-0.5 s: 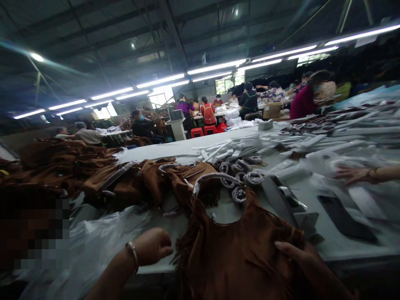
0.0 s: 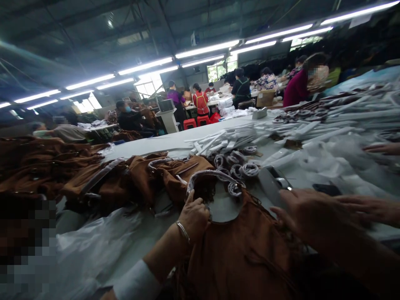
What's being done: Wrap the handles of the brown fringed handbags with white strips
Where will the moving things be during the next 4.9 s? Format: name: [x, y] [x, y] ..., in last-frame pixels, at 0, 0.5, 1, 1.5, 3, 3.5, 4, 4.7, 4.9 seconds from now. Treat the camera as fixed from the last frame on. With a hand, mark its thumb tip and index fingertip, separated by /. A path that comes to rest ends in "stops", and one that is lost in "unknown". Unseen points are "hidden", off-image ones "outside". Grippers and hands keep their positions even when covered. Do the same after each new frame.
brown fringed handbag: [241, 254] [232, 262] [230, 257] [232, 248] [256, 212] [256, 212] [258, 222] [269, 278] [269, 278]
small paper wrapping strip: hidden hidden hidden hidden [277, 168] [286, 165] [296, 168] [238, 212] [232, 206]
left hand: [211, 223]/[208, 219] [211, 218]/[214, 219] [200, 206]/[197, 210] [189, 190]/[185, 184] unknown
right hand: [271, 212]/[278, 208] [224, 231]/[227, 226] [227, 228]/[227, 229] [231, 229]/[231, 228] [278, 169]/[279, 170] [296, 160]/[294, 163] [304, 145]/[302, 146] [241, 175]/[244, 180] [238, 176]/[239, 182]

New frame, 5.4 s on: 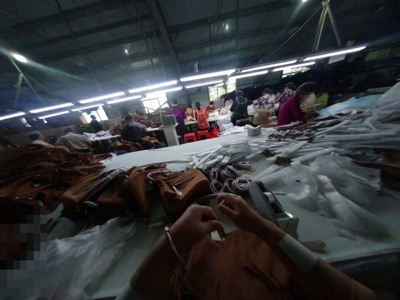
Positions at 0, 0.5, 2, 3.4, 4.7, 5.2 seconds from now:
brown fringed handbag: [238, 265] [238, 265] [214, 249] [213, 250] [210, 246] [214, 248]
small paper wrapping strip: [217, 232] [210, 216] hidden [184, 216] [187, 215] [173, 218]
left hand: [220, 225]/[219, 229] [213, 204]/[212, 210] [189, 210]/[191, 212] [185, 215]/[183, 220] [178, 212]/[186, 216] [169, 215]/[168, 223]
right hand: [219, 206]/[217, 202] [210, 223]/[204, 220] [194, 211]/[191, 212] [186, 220]/[185, 223] [185, 206]/[187, 213] unknown

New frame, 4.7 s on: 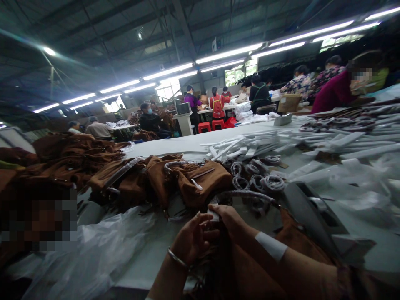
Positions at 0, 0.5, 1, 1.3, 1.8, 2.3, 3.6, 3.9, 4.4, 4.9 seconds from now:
brown fringed handbag: [253, 268] [251, 266] [250, 265] [251, 261] [256, 267] [257, 259] [275, 266] [270, 265] [275, 256] [289, 260]
small paper wrapping strip: [213, 216] [195, 216] hidden hidden hidden hidden hidden hidden hidden hidden
left hand: [202, 212]/[212, 217] [192, 213]/[190, 221] [213, 217]/[208, 215] [226, 216]/[223, 215] [231, 224]/[225, 223] [235, 202]/[235, 198] [244, 183]/[244, 187] [238, 188]/[234, 189] [249, 200]/[240, 209] [248, 233]/[244, 234]

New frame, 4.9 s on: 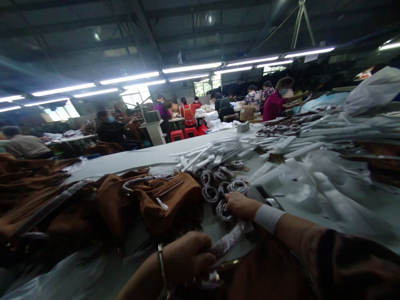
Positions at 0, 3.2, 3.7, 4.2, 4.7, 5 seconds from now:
brown fringed handbag: [256, 279] hidden hidden hidden outside outside
tan paper strip: hidden hidden [324, 252] [368, 257] [228, 249] [223, 250]
right hand: [233, 212]/[232, 214] [292, 200]/[287, 198] [329, 262]/[329, 262] [339, 253]/[340, 266] [229, 259]/[231, 266] [220, 254]/[225, 264]

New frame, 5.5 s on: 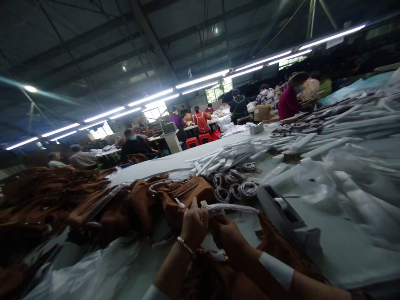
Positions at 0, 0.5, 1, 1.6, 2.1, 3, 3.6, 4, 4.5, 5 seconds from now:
brown fringed handbag: [238, 275] [241, 270] [238, 275] [239, 277] [238, 279] [243, 284] [259, 283] [248, 282] [254, 279] [241, 289]
tan paper strip: [209, 212] [204, 205] [206, 207] [211, 214] [214, 218] hidden hidden hidden hidden hidden
left hand: [203, 206]/[200, 199] [204, 204]/[205, 212] [205, 208]/[203, 219] [213, 218]/[211, 230] [216, 226]/[210, 232] [218, 226]/[213, 231] [214, 220]/[211, 226] [215, 224]/[209, 230] stops
right hand: [208, 219]/[212, 226] [207, 222]/[210, 224] [214, 231]/[208, 228] [210, 213]/[210, 211] [208, 219]/[216, 221] [221, 226]/[212, 218] unknown

